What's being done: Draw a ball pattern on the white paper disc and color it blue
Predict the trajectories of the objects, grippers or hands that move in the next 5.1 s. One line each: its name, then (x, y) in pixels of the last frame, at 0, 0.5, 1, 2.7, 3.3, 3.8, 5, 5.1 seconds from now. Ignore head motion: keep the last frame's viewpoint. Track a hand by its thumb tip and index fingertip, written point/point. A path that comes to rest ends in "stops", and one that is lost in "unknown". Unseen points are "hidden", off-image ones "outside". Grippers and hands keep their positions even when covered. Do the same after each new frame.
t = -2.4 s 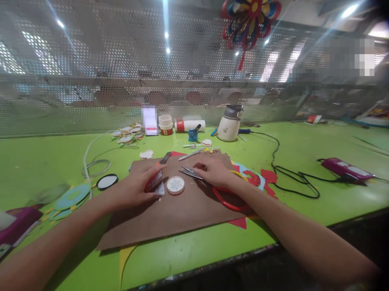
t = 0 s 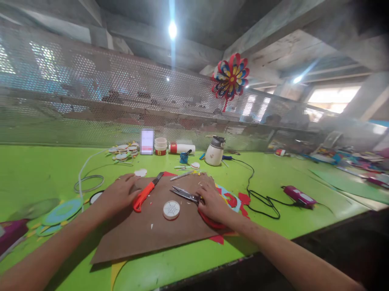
white paper disc with line pattern: (171, 209) (173, 213) (173, 217) (173, 215) (173, 215) hidden (171, 220) (171, 220)
scissors with red and yellow handles: (198, 200) (199, 200) (199, 200) (210, 186) stops
small blue paint cup: (184, 158) (184, 158) hidden (168, 187) stops
black marker with blue-painted tip: (188, 154) (188, 154) hidden (170, 181) (173, 177) (180, 175) (190, 186) (190, 186)
left hand: (142, 189)/(143, 181) (168, 230)/(173, 199) (168, 231)/(173, 202) (172, 221)/(179, 201) (175, 224)/(175, 207) unknown
right hand: (192, 202)/(192, 194) (184, 159)/(188, 155) unknown

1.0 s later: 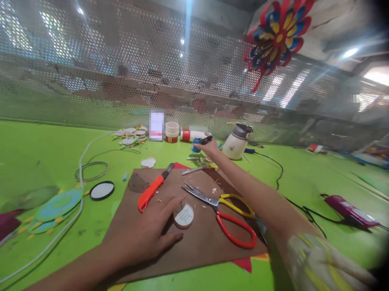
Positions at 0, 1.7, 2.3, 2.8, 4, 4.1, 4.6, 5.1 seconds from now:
scissors with red and yellow handles: (217, 205) (230, 186) stops
black marker with blue-painted tip: hidden (182, 175) (186, 171) (196, 173) (216, 199) (215, 198) (208, 201) (207, 202)
left hand: (178, 235)/(184, 199) (183, 222)/(192, 200) (186, 229)/(187, 207) unknown

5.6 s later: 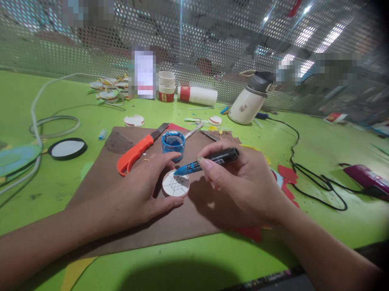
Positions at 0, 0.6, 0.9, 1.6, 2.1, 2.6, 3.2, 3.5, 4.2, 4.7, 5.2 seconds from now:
black marker with blue-painted tip: (206, 162) (201, 167) stops
left hand: (182, 196)/(179, 167) (181, 198)/(181, 163) (181, 197)/(181, 164) (180, 197)/(181, 165) (182, 200)/(181, 162) (181, 199)/(180, 159) (182, 199)/(180, 168) (182, 198)/(179, 168) (183, 198)/(180, 158) (183, 198)/(180, 163) (185, 198)/(182, 163)
right hand: (194, 159)/(199, 165) (188, 169)/(192, 169) (188, 172)/(190, 169) (187, 171)/(188, 171) (186, 167)/(191, 168) (188, 166)/(191, 168) (188, 167)/(191, 169) (187, 168)/(190, 170) (189, 164)/(192, 170) (188, 166)/(189, 169) (185, 165)/(190, 170)

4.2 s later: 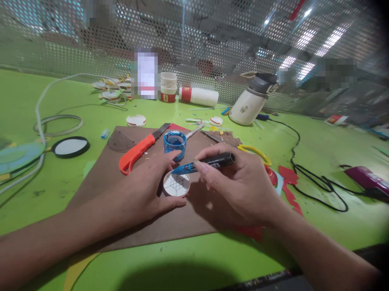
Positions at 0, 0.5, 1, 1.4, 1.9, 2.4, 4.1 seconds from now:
right hand: (190, 163)/(193, 168) (189, 165)/(191, 168) (186, 163)/(192, 169) (193, 157)/(200, 165) (189, 161)/(197, 167) (190, 161)/(196, 168) (195, 156)/(197, 168)

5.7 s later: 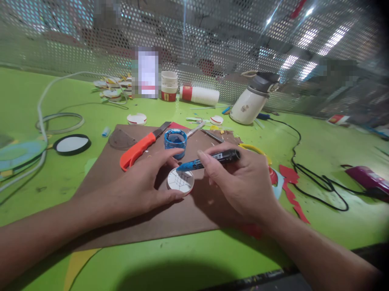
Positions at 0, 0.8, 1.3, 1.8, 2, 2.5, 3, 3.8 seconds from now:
left hand: (186, 193)/(181, 167) (185, 193)/(185, 160) (186, 193)/(185, 160) (184, 193)/(184, 161) (184, 194)/(184, 162) (186, 192)/(184, 159) (185, 194)/(184, 164) (188, 194)/(181, 175)
right hand: (195, 154)/(199, 168) (192, 157)/(195, 170) (196, 154)/(201, 168) (194, 157)/(198, 170) (194, 157)/(197, 170) (193, 159)/(194, 172) (194, 159)/(197, 171) (203, 149)/(212, 166)

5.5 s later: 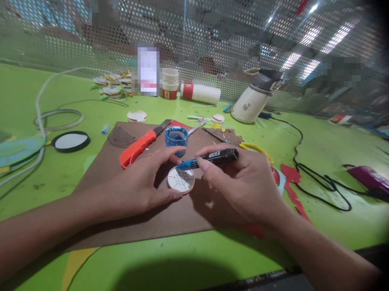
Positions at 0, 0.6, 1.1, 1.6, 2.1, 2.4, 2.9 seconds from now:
black marker with blue-painted tip: (207, 160) (230, 148) (213, 156) (208, 159) (207, 160) (207, 159) (211, 156)
right hand: (199, 162)/(193, 168) (212, 142)/(216, 158) (199, 152)/(203, 164) (194, 160)/(195, 168) (193, 159)/(192, 169) (192, 157)/(193, 167) (196, 150)/(210, 170)

